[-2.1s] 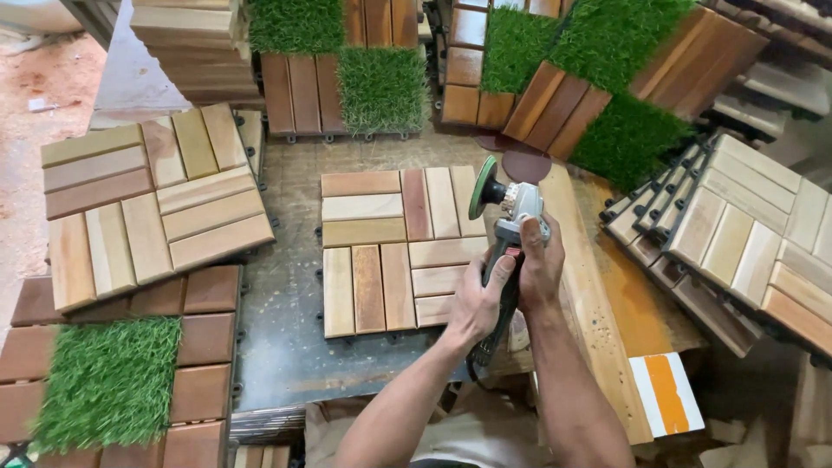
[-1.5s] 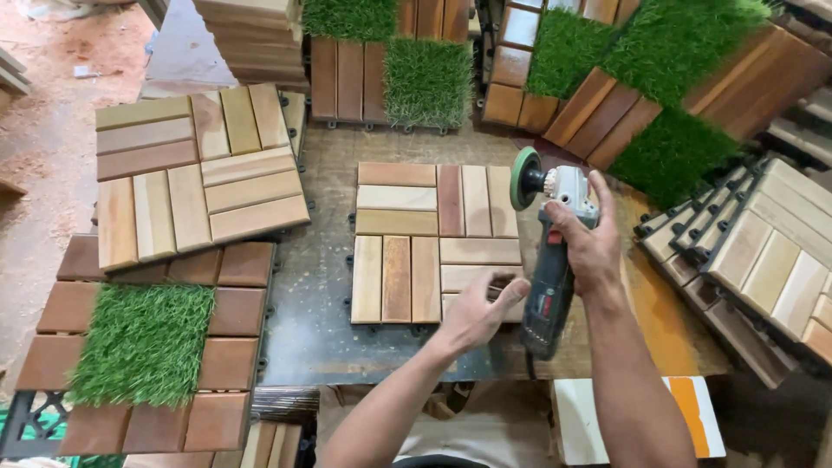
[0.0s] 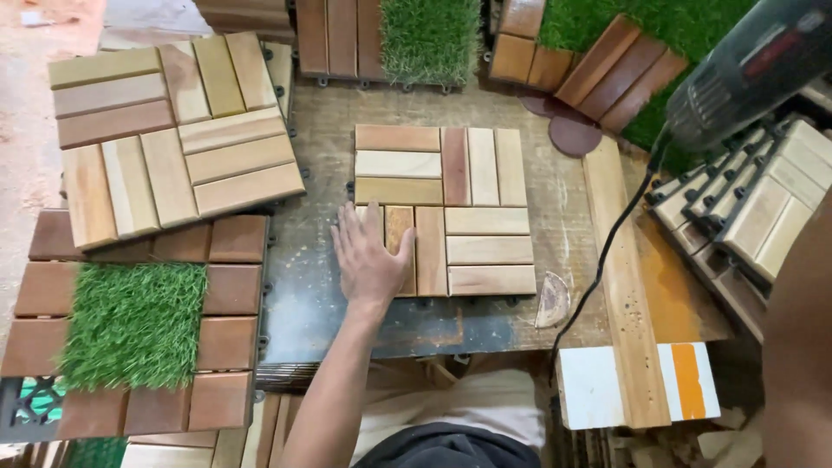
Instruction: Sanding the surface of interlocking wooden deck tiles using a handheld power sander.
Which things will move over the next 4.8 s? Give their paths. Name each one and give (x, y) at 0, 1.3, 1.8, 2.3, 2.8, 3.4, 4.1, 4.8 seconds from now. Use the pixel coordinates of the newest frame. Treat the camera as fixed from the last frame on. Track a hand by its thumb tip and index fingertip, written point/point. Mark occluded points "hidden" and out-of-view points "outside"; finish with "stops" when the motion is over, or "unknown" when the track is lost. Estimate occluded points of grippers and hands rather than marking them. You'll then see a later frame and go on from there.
handheld power sander with green pad: hidden (491, 177) (417, 171) (403, 170) (445, 170) (531, 201) (504, 213) (490, 206)
left hand: (414, 233)/(372, 204) (407, 234)/(363, 202) (404, 235)/(359, 202) (402, 236)/(358, 206) (402, 240)/(363, 211) (404, 241)/(370, 215) (396, 234)/(360, 209) (394, 241)/(368, 220)

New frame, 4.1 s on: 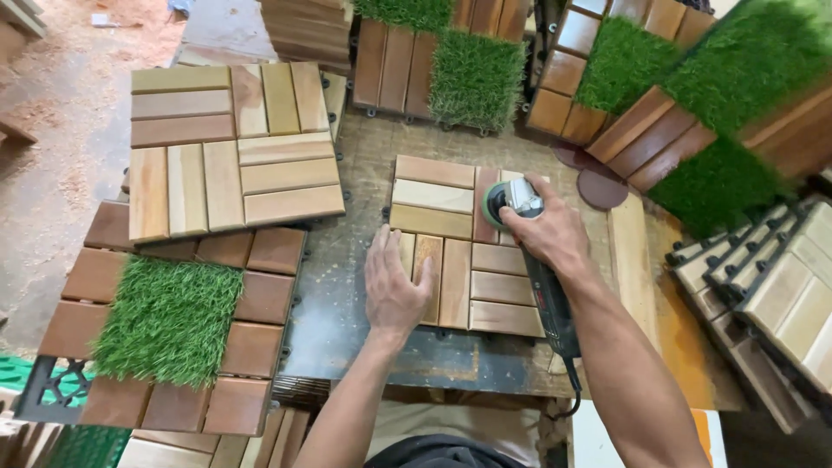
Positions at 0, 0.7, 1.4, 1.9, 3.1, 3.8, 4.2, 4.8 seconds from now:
handheld power sander with green pad: (537, 254) (525, 245) (557, 253) (550, 249) (500, 262) (472, 240) (502, 290) (478, 281)
left hand: (429, 260)/(400, 231) (427, 266)/(405, 243) (424, 266)/(409, 248) (421, 265)/(408, 249) (409, 276)/(376, 251) (414, 300)/(370, 262) (383, 299)/(358, 264) (369, 300)/(350, 263)
right hand: (503, 213)/(529, 178) (486, 215)/(536, 184) (528, 220)/(574, 203) (522, 222)/(562, 218) (458, 246)/(503, 220) (426, 219)/(477, 197) (451, 288)/(495, 253) (433, 272)/(479, 241)

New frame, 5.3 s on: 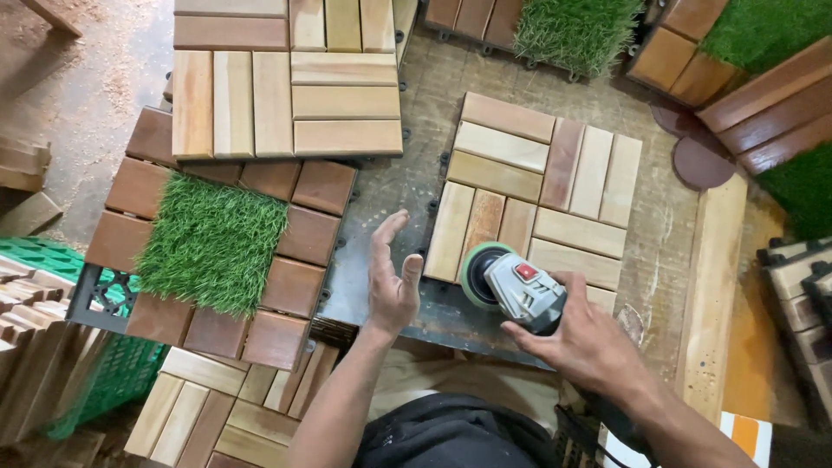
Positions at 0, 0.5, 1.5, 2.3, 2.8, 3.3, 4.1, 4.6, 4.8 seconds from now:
handheld power sander with green pad: (562, 333) (572, 261) (662, 365) (566, 381) (619, 363) (649, 349) (644, 301) (638, 295) (615, 287)
left hand: (414, 260)/(407, 220) (422, 261)/(420, 222) (464, 263)/(447, 230) (462, 261)/(449, 224) (460, 269)/(450, 221) (510, 253)/(480, 200) (502, 233)/(479, 194) stops
right hand: (507, 327)/(552, 280) (522, 237)/(581, 208) (621, 328)/(678, 321) (516, 361)/(568, 328) (573, 337)/(623, 316) (610, 309)/(664, 308) (608, 262)/(668, 263) (612, 254)/(666, 260) (583, 246)/(638, 244)

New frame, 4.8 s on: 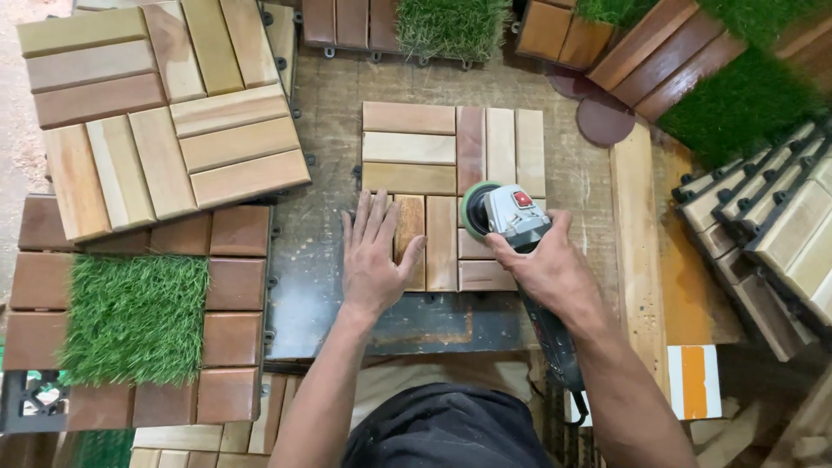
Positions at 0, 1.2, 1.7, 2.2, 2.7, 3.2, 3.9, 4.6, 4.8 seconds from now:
handheld power sander with green pad: (533, 266) (509, 240) (516, 180) (472, 152) (421, 159) (409, 177) (535, 172) (556, 179) (540, 181)
left hand: (428, 237)/(399, 202) (427, 238)/(399, 204) (430, 239)/(395, 203) (426, 237)/(394, 204) (407, 232)/(368, 202) (407, 231)/(356, 202) (405, 233)/(371, 201) (405, 229)/(381, 206) (405, 229)/(378, 204)
right hand: (493, 236)/(549, 219) (471, 213)/(525, 195) (481, 148)/(535, 139) (421, 119)/(488, 107) (367, 127)/(430, 105) (354, 162)/(417, 132) (500, 137)/(561, 130) (521, 144)/(582, 139) (505, 150)/(566, 144)

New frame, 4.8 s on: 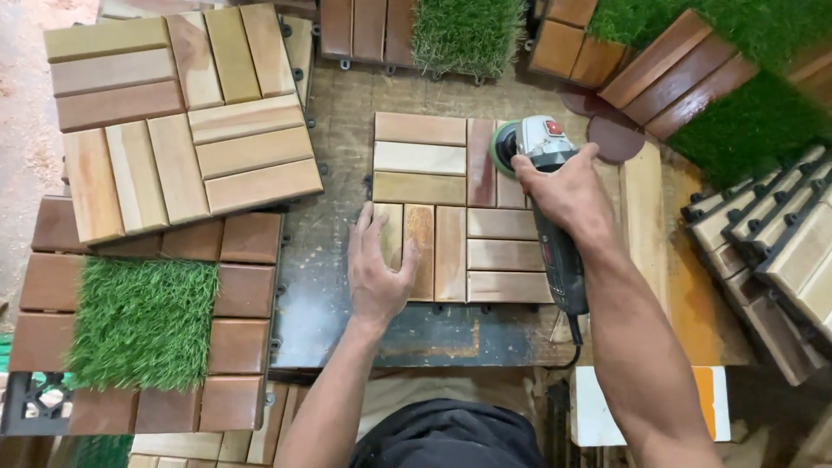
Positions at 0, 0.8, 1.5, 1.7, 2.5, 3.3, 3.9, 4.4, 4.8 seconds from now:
handheld power sander with green pad: (551, 198) (456, 220) (479, 207) (521, 185) (525, 166) (445, 165) (488, 162) (560, 176) (579, 212)
left hand: (414, 241)/(388, 215) (409, 241)/(371, 212) (407, 244)/(375, 210) (419, 244)/(390, 209) stops
right hand: (518, 166)/(578, 162) (407, 200)/(465, 173) (436, 178)/(494, 158) (474, 153)/(542, 139) (484, 130)/(556, 122) (397, 132)/(463, 114) (445, 128)/(508, 118) (517, 137)/(591, 133) (544, 180)/(601, 177)

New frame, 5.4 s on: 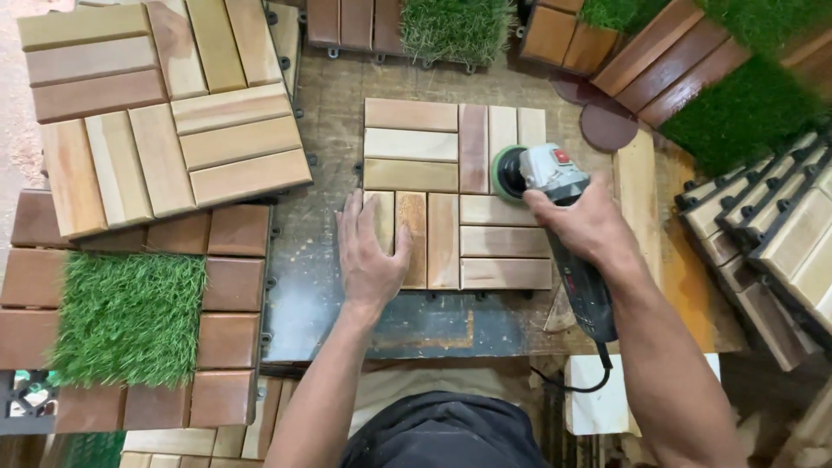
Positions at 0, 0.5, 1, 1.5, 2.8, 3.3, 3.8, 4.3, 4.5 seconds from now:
handheld power sander with green pad: (567, 225) (523, 199) (529, 163) (556, 258) (484, 304) (484, 228) (492, 254) (480, 300) (466, 297)
left hand: (406, 228)/(374, 195) (406, 228)/(373, 196) (405, 227)/(373, 196) (407, 227)/(374, 198) (329, 214)/(349, 187) (341, 220)/(348, 187) stops
right hand: (521, 198)/(592, 184) (483, 172)/(543, 156) (486, 146)/(549, 122) (502, 241)/(558, 215) (433, 313)/(472, 261) (432, 220)/(486, 182) (438, 252)/(486, 205) (426, 310)/(467, 255) (414, 313)/(453, 253)

